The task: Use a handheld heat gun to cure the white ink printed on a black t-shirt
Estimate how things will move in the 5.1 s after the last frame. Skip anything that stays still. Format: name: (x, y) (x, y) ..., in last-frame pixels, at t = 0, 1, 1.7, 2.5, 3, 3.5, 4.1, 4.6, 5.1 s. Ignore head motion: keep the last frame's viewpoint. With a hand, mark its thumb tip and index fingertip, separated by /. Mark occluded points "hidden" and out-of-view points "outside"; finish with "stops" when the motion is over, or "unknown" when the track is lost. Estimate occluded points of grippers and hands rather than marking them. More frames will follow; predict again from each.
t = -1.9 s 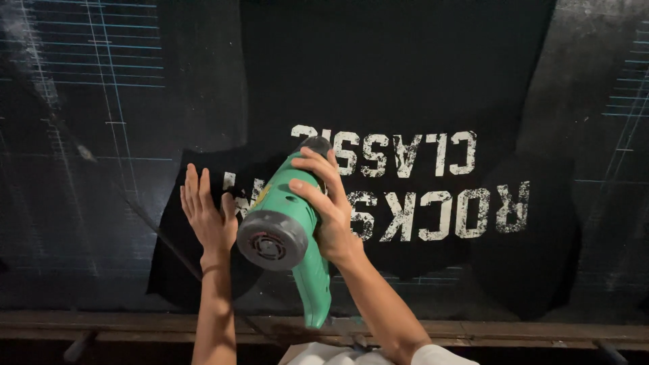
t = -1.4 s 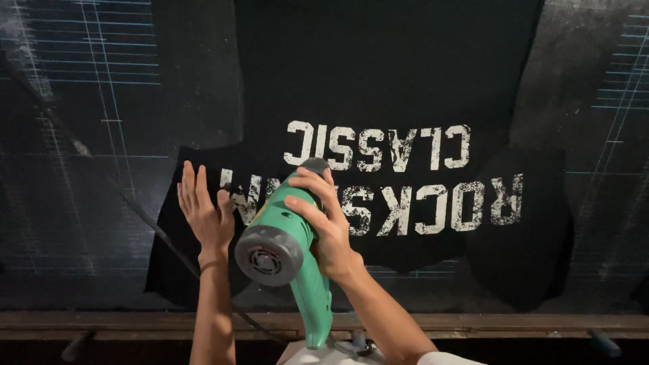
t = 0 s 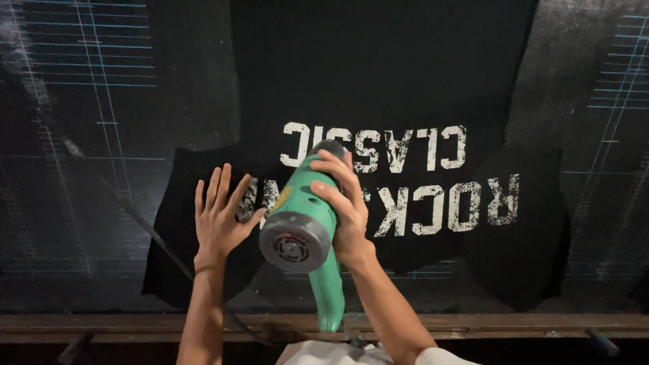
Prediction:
green heat gun: (308, 216) (425, 209) (477, 221) (473, 230) (492, 239) (492, 272) (503, 300) (456, 312) (419, 334)
left hand: (264, 208)/(247, 173) (259, 205)/(244, 176) (249, 196)/(228, 171) (256, 199)/(231, 174) (252, 200)/(229, 176) (250, 213)/(230, 188) (272, 289)/(250, 253) (292, 354)/(289, 321) (277, 300)/(301, 251)
right hand: (301, 203)/(312, 180) (383, 206)/(455, 162) (448, 213)/(516, 185) (447, 222)/(515, 194) (487, 264)/(536, 208) (473, 290)/(537, 238) (489, 323)/(530, 264) (505, 353)/(486, 273) (396, 351)/(460, 296)

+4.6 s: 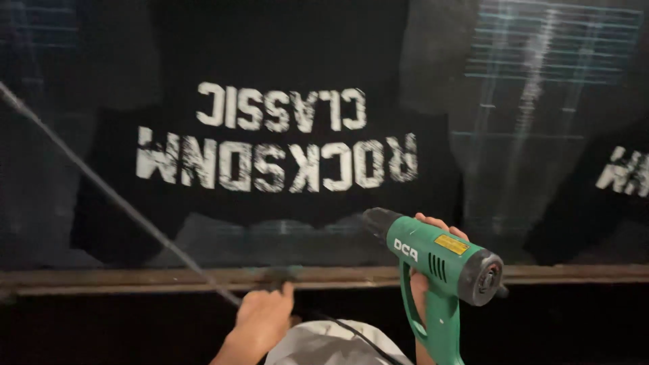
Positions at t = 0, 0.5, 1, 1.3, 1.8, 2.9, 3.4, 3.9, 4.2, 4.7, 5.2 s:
green heat gun: (433, 262) (404, 271) (398, 266) (399, 261) (420, 242) (336, 136) (340, 131) (347, 146) (346, 154) (341, 171) (324, 163)
left hand: (291, 317)/(287, 290) (279, 268)/(302, 222) (291, 260)/(297, 219) (293, 269)/(292, 233) (267, 258)/(259, 228) (238, 88)/(232, 62) (235, 91)/(228, 64) (244, 96)/(226, 65) (243, 96)/(226, 64) (245, 100)/(228, 67) (233, 98)/(216, 62)
right hand: (470, 289)/(456, 230) (386, 283)/(436, 240) (387, 287)/(427, 233) (387, 285)/(428, 222) (410, 265)/(448, 205) (316, 150)/(356, 96) (320, 145)/(362, 91) (328, 162)/(370, 109) (328, 165)/(366, 116) (319, 189)/(360, 137) (308, 178)/(345, 130)

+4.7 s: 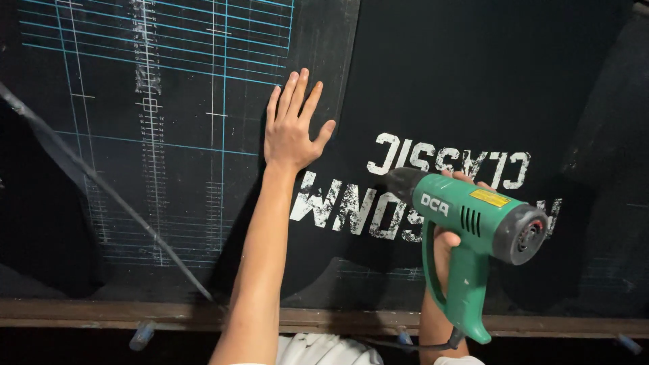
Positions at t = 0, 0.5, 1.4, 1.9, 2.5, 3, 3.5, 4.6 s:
green heat gun: (462, 221) (458, 217) (475, 188) (474, 206) (462, 220) (477, 227) (483, 213) (517, 194)
right hand: (441, 241)/(482, 183) (451, 239)/(475, 179) (462, 207)/(502, 155) (465, 223)/(499, 171) (453, 242)/(480, 185) (469, 247)/(498, 195) (501, 209)/(497, 172) (512, 195)/(540, 163)

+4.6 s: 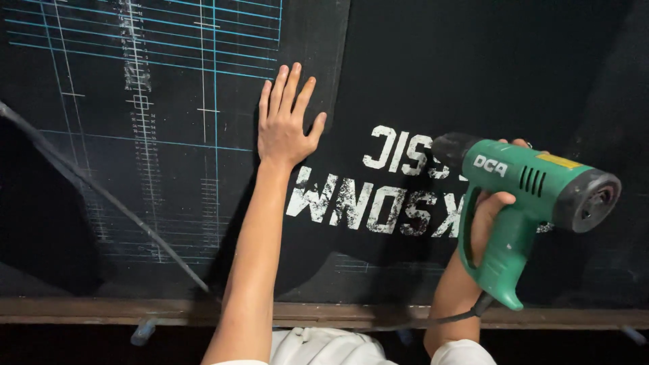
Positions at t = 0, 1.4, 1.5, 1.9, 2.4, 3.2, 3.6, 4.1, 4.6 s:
green heat gun: (515, 186) (515, 216) (512, 219) (506, 219) (485, 216) (533, 224) (547, 209) (599, 189) outside
left hand: (323, 113)/(314, 77) (324, 113)/(316, 80) (325, 113)/(316, 80) (323, 113)/(315, 80) (310, 113)/(297, 88) (299, 103)/(300, 104) (328, 144)/(323, 117) (371, 233)/(369, 211) (367, 239)/(365, 220)
right hand: (509, 187)/(539, 154) (512, 230)/(532, 178) (509, 234)/(528, 180) (509, 238)/(521, 179) (485, 238)/(505, 172) (530, 246)/(560, 192) (543, 215)/(575, 178) (593, 188)/(606, 150) outside

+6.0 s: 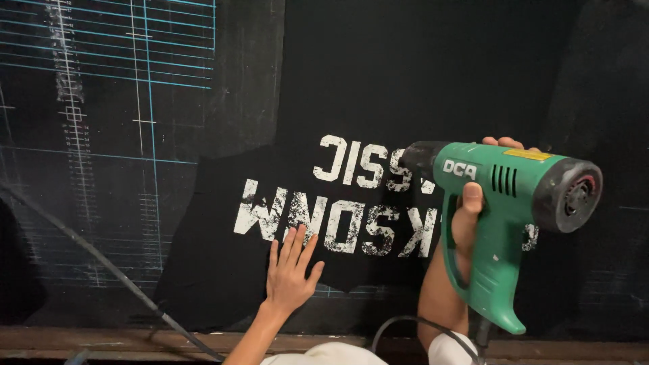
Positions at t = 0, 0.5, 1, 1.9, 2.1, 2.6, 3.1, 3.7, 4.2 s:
green heat gun: (491, 193) (484, 205) (498, 214) (481, 223) (490, 206) (506, 217) (495, 238) (515, 198) (525, 212)
left hand: (322, 260)/(315, 235) (322, 259)/(317, 234) (321, 260)/(315, 236) (321, 248)/(314, 225) stops
right hand: (479, 186)/(533, 151) (464, 202)/(522, 165) (479, 213)/(535, 178) (458, 217)/(521, 181) (467, 201)/(532, 168) (491, 216)/(548, 181) (475, 235)/(530, 202) (498, 188)/(557, 160) (511, 203)/(566, 178)

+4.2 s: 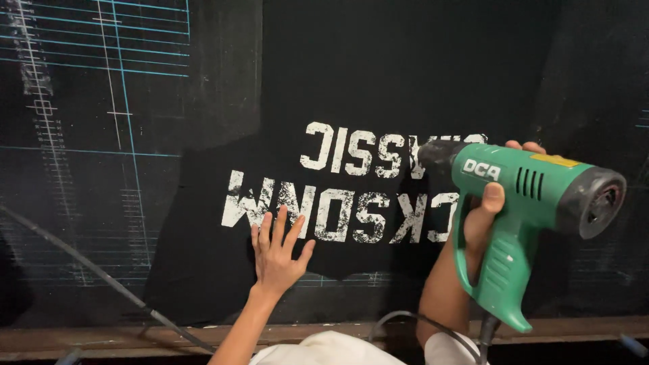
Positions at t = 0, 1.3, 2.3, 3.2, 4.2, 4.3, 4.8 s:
green heat gun: (512, 193) (534, 184) (522, 209) (556, 177) (554, 210) (553, 214) (562, 193)
left hand: (312, 238)/(302, 217) (297, 243)/(300, 227) (306, 241)/(303, 219) (311, 236)/(305, 215) stops
right hand: (498, 184)/(553, 156) (523, 173)/(568, 148) (506, 206)/(561, 174) (549, 169)/(589, 140) (544, 203)/(592, 179) (542, 206)/(594, 183) (554, 186)/(599, 162)

